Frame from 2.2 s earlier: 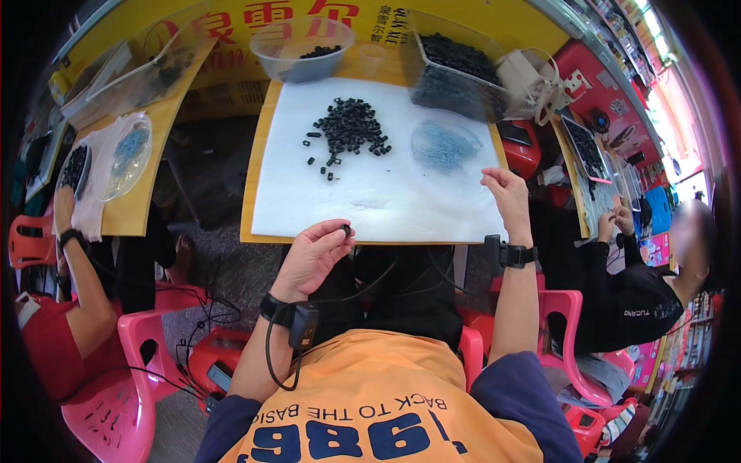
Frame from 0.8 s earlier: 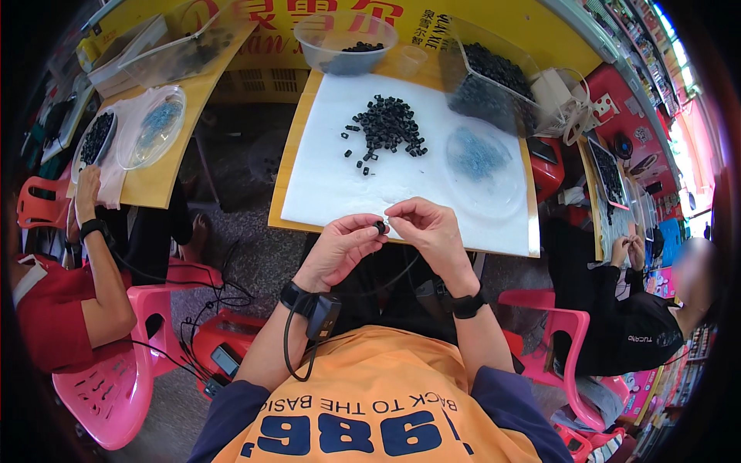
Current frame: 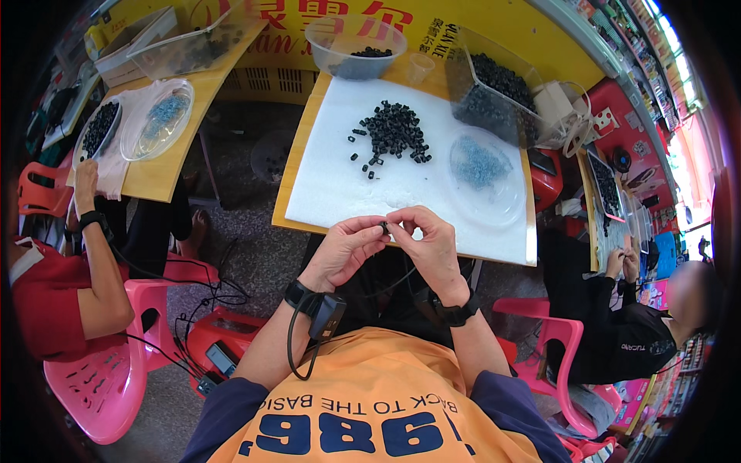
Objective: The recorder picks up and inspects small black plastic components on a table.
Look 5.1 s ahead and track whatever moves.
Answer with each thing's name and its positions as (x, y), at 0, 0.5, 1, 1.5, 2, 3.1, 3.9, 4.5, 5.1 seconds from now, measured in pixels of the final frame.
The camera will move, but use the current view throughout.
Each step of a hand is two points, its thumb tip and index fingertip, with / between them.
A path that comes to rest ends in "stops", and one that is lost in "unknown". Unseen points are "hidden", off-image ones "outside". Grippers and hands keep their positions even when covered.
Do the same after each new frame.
small black plastic housing: (384, 227) (373, 215) (366, 209) (371, 211) (373, 215) (381, 225) (377, 226) hidden hidden
small black plastic insert: (370, 175) (370, 175) (367, 169) (384, 205) (377, 213) (382, 225) (378, 225) hidden hidden
left hand: (375, 226)/(383, 217) (363, 214)/(371, 205) (355, 209)/(364, 199) (357, 210)/(365, 202) (362, 213)/(370, 203) (370, 220)/(380, 225) (376, 230)/(379, 226) (370, 247)/(368, 238) (376, 244)/(374, 240)
right hand: (391, 227)/(390, 218) (394, 187)/(392, 181) (371, 178)/(373, 171) (387, 204)/(383, 198) (380, 218)/(380, 209) (377, 237)/(371, 217) (381, 233)/(373, 193) (315, 247)/(294, 218) (331, 212)/(315, 186)

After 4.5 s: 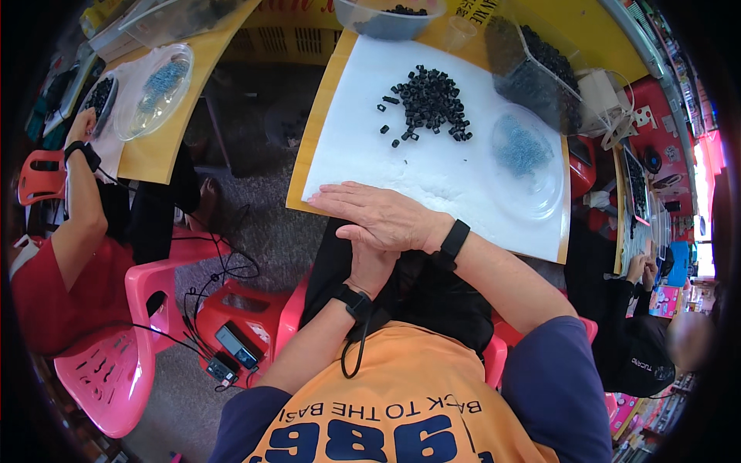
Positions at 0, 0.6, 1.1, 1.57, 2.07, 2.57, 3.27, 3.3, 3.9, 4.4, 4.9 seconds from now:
small black plastic housing: hidden hidden hidden hidden hidden (459, 125) (435, 138) (431, 159) (409, 228) (407, 227) (427, 231)
left hand: (396, 232)/(393, 221) (404, 231)/(401, 225) (408, 225)/(409, 246) (362, 184)/(387, 183) (351, 181)/(370, 175) (354, 181)/(371, 176) (382, 193)/(393, 189) (384, 193)/(395, 189) (402, 223)/(408, 219) (400, 221)/(406, 216) (417, 231)/(425, 224)
right hand: (336, 237)/(311, 201) (356, 198)/(337, 165) (427, 236)/(424, 217) (509, 111)/(510, 100) (390, 146)/(391, 145) (464, 121)/(459, 116) (441, 143)/(444, 126) (432, 162)/(435, 143) (511, 190)/(504, 180) (514, 197)/(515, 193) (437, 233)/(440, 224)

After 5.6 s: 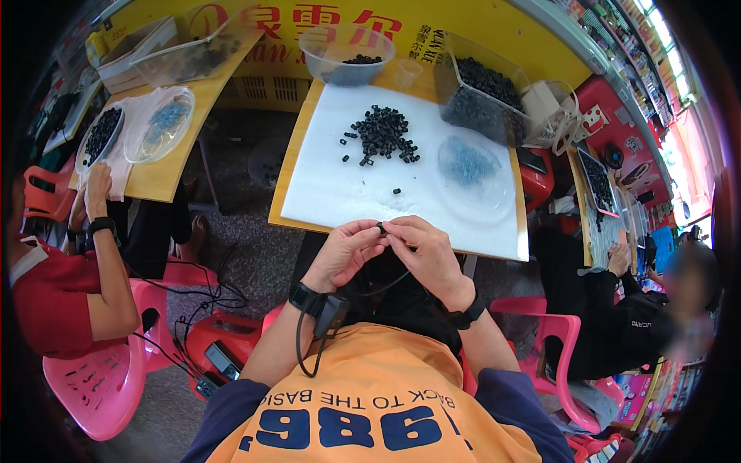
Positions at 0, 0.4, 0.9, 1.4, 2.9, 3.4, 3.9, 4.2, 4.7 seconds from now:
small black plastic insert: (396, 191) (396, 192) (386, 205) (377, 220) (384, 243) (346, 158) stops
small black plastic housing: (381, 228) (366, 218) (370, 220) (375, 221) (383, 245) (365, 216) (352, 212) (346, 206) (353, 215)
small black plastic insert: hidden hidden hidden hidden hidden hidden (363, 172) (365, 195) (375, 201)
left hand: (372, 226)/(379, 222) (356, 218)/(364, 213) (361, 219)/(367, 213) (365, 222)/(372, 215) (373, 239)/(380, 242) (356, 216)/(364, 219) (341, 210)/(354, 212) (335, 205)/(349, 206) (342, 212)/(351, 213)
right hand: (395, 232)/(390, 220) (401, 192)/(397, 187) (391, 199)/(382, 199) (383, 216)/(378, 211) (381, 257)/(368, 237) (394, 194)/(389, 188) (366, 165)/(363, 158) (364, 171)/(363, 164) (375, 205)/(374, 197)

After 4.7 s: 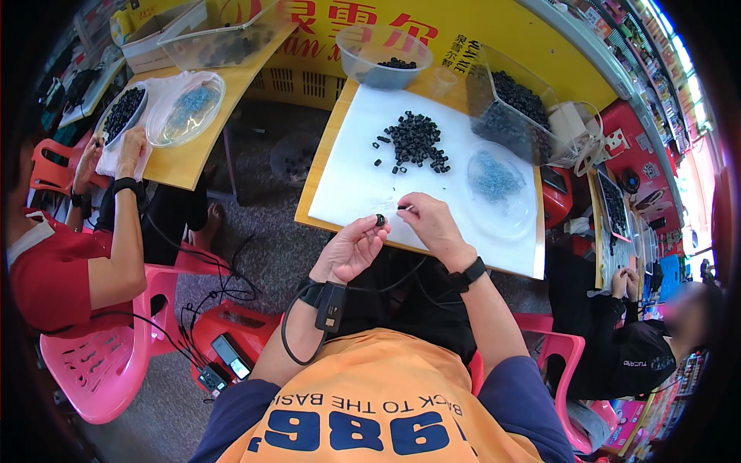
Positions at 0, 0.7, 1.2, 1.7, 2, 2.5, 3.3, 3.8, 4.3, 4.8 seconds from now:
small black plastic housing: (380, 220) (390, 223) (392, 224) (398, 249) (411, 259) (411, 249) (412, 242) (414, 268) hidden hidden
small black plastic insert: (403, 208) (394, 222) (395, 224) (402, 250) (415, 260) (416, 250) (416, 243) (419, 270) hidden hidden
left hand: (369, 217)/(378, 218) (379, 220)/(387, 219) (383, 221)/(390, 220) (391, 242)/(397, 246) (401, 252)/(406, 257) (400, 238)/(407, 249) (401, 237)/(410, 242) (405, 259)/(410, 269) (384, 220)/(383, 220) (373, 241)/(374, 227)
right hand: (402, 212)/(401, 204) (399, 226)/(396, 214) (400, 229)/(397, 217) (400, 259)/(394, 238) (410, 270)/(404, 251) (415, 256)/(415, 241) (417, 251)/(421, 244) (416, 279)/(410, 255) (386, 229)/(383, 213) (342, 230)/(332, 205)

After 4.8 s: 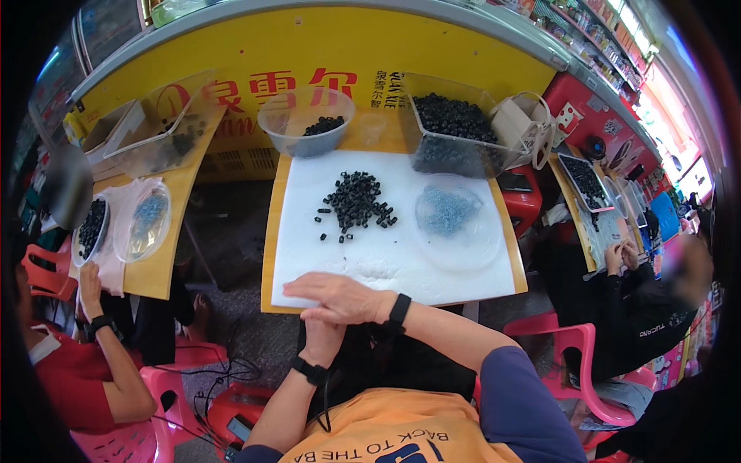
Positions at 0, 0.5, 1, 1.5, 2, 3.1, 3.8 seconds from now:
small black plastic housing: hidden hidden hidden hidden hidden (369, 204) (345, 289)
left hand: (344, 307)/(341, 294) (346, 308)/(340, 291) (340, 292)/(343, 300) (368, 313)/(368, 323) (353, 291)/(379, 289) (347, 290)/(358, 277) (336, 288)/(343, 282)
right hand: (305, 310)/(291, 289) (307, 305)/(284, 291) (341, 280)/(329, 270) (372, 330)/(363, 316) (454, 131)/(472, 98) (373, 210)/(370, 203) (460, 240)/(461, 234)

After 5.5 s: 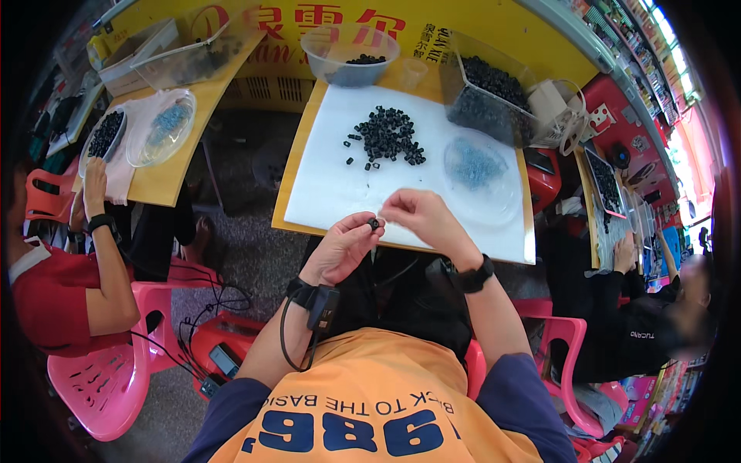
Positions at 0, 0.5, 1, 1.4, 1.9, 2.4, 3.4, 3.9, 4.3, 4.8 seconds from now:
small black plastic housing: (374, 223) (358, 209) (371, 214) (370, 212) (376, 228) (380, 235) hidden hidden (366, 224) hidden
small black plastic insert: (376, 166) (383, 168) (374, 214) (372, 212) (377, 228) (380, 235) hidden hidden (367, 223) hidden
left hand: (366, 225)/(372, 215) (350, 210)/(354, 200) (362, 215)/(366, 205) (362, 214)/(369, 203) (368, 224)/(373, 206) (372, 230)/(381, 230) (357, 238)/(357, 225) (358, 247)/(347, 222) (361, 230)/(361, 231) (361, 227)/(358, 243)
right hand: (385, 210)/(388, 209) (382, 173)/(386, 168) (379, 217)/(381, 208) (376, 221)/(377, 213) (378, 238)/(373, 218) (378, 249)/(370, 224) (308, 247)/(288, 207) (308, 241)/(285, 210) (352, 178)/(336, 170) (367, 242)/(363, 223)

